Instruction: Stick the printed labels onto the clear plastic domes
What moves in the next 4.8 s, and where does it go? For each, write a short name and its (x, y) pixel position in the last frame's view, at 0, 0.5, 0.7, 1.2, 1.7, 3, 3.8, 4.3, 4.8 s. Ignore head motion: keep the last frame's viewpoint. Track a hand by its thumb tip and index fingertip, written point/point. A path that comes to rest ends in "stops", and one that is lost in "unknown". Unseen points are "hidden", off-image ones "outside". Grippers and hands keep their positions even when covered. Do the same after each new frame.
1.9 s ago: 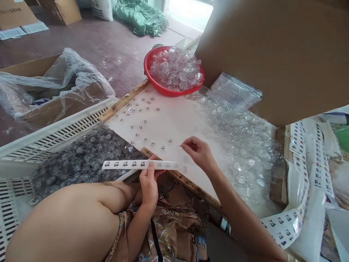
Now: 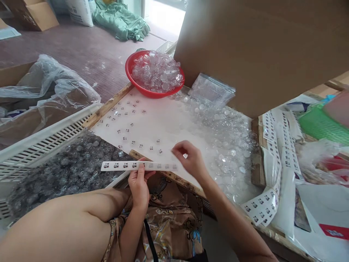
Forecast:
white strip of printed labels: (140, 166) (141, 167) (140, 166) (141, 166) (141, 166) (148, 166) stops
small printed label: (172, 151) (173, 157) (178, 144) (172, 138) (164, 144) (164, 144) hidden hidden hidden
right hand: (171, 152)/(172, 154) (176, 155)/(177, 157) (180, 144)/(180, 145) (175, 138)/(175, 139) (170, 136)/(167, 133) (166, 145)/(166, 146) (172, 139)/(168, 137) (174, 139)/(169, 135) (149, 166)/(146, 163)

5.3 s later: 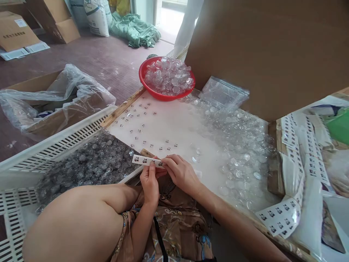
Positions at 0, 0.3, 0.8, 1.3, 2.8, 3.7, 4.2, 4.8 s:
small printed label: (160, 164) (169, 155) (181, 139) (174, 140) stops
right hand: (165, 165)/(161, 164) (171, 154)/(170, 156) (184, 139)/(183, 141) (182, 136)/(179, 131) (198, 149)/(199, 145) (201, 149)/(199, 146) (205, 151)/(202, 147) (214, 150)/(205, 147)

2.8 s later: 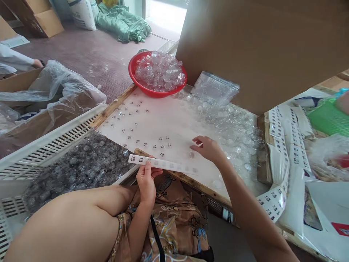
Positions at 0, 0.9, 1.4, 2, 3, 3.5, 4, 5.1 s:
left hand: (149, 162)/(153, 158) (149, 162)/(153, 159) (150, 162)/(153, 159) (150, 161)/(153, 159) (150, 161)/(152, 159) (150, 161)/(152, 158) (149, 161)/(152, 158) (160, 164)/(158, 156)
right hand: (191, 145)/(192, 142) (194, 145)/(192, 142) (198, 147)/(195, 143) (207, 146)/(198, 143) (203, 149)/(200, 148) (186, 139)/(182, 137) (182, 143)/(183, 145) (162, 160)/(156, 159)

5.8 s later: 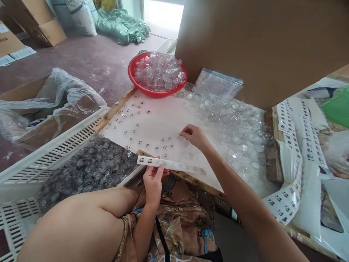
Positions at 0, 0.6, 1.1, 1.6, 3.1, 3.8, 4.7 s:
small printed label: (149, 161) (150, 160) (150, 160) (149, 160) (183, 133) (182, 132) (181, 131)
left hand: (163, 165)/(159, 158) (162, 165)/(160, 158) (163, 166)/(163, 165) (163, 167)/(162, 163) (162, 165)/(162, 160) (163, 166)/(162, 161) (162, 169)/(161, 168)
right hand: (181, 133)/(183, 134) (177, 135)/(174, 132) (149, 160)/(148, 160) (153, 160)/(151, 159) (186, 132)/(185, 130) (185, 135)/(182, 132) (143, 160)/(141, 163)

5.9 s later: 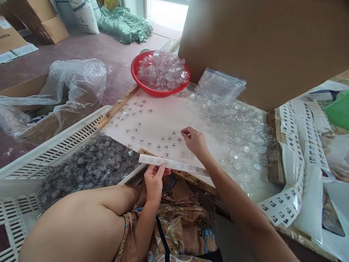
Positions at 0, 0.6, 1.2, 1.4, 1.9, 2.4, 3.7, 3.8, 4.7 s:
white strip of printed labels: (173, 164) (161, 218) (149, 169) (148, 169) (135, 169) (142, 167) (148, 166) stops
small printed label: hidden hidden (187, 163) (183, 161) (193, 151) (204, 144) hidden hidden hidden
left hand: (164, 164)/(163, 160) (165, 184)/(169, 181) (164, 165)/(164, 160) (162, 163)/(162, 158) (149, 160)/(146, 157) (154, 161)/(152, 158) (161, 162)/(160, 159) stops
right hand: (183, 135)/(180, 134) (178, 165)/(169, 160) (180, 165)/(177, 162) (183, 161)/(181, 160) (193, 150)/(195, 151) (204, 144)/(206, 145) (194, 147)/(197, 133) (194, 151)/(195, 137) (191, 142)/(195, 131)

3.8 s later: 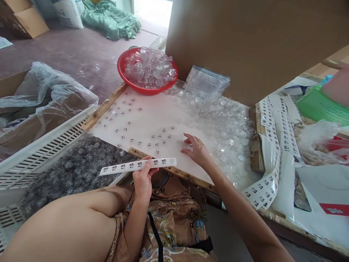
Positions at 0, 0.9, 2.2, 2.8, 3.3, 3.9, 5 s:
right hand: (184, 148)/(185, 134) (181, 140)/(184, 129) (180, 133)/(179, 121) (184, 131)/(184, 132) (182, 135)/(181, 136) (178, 133)/(175, 131) (175, 130)/(175, 127)

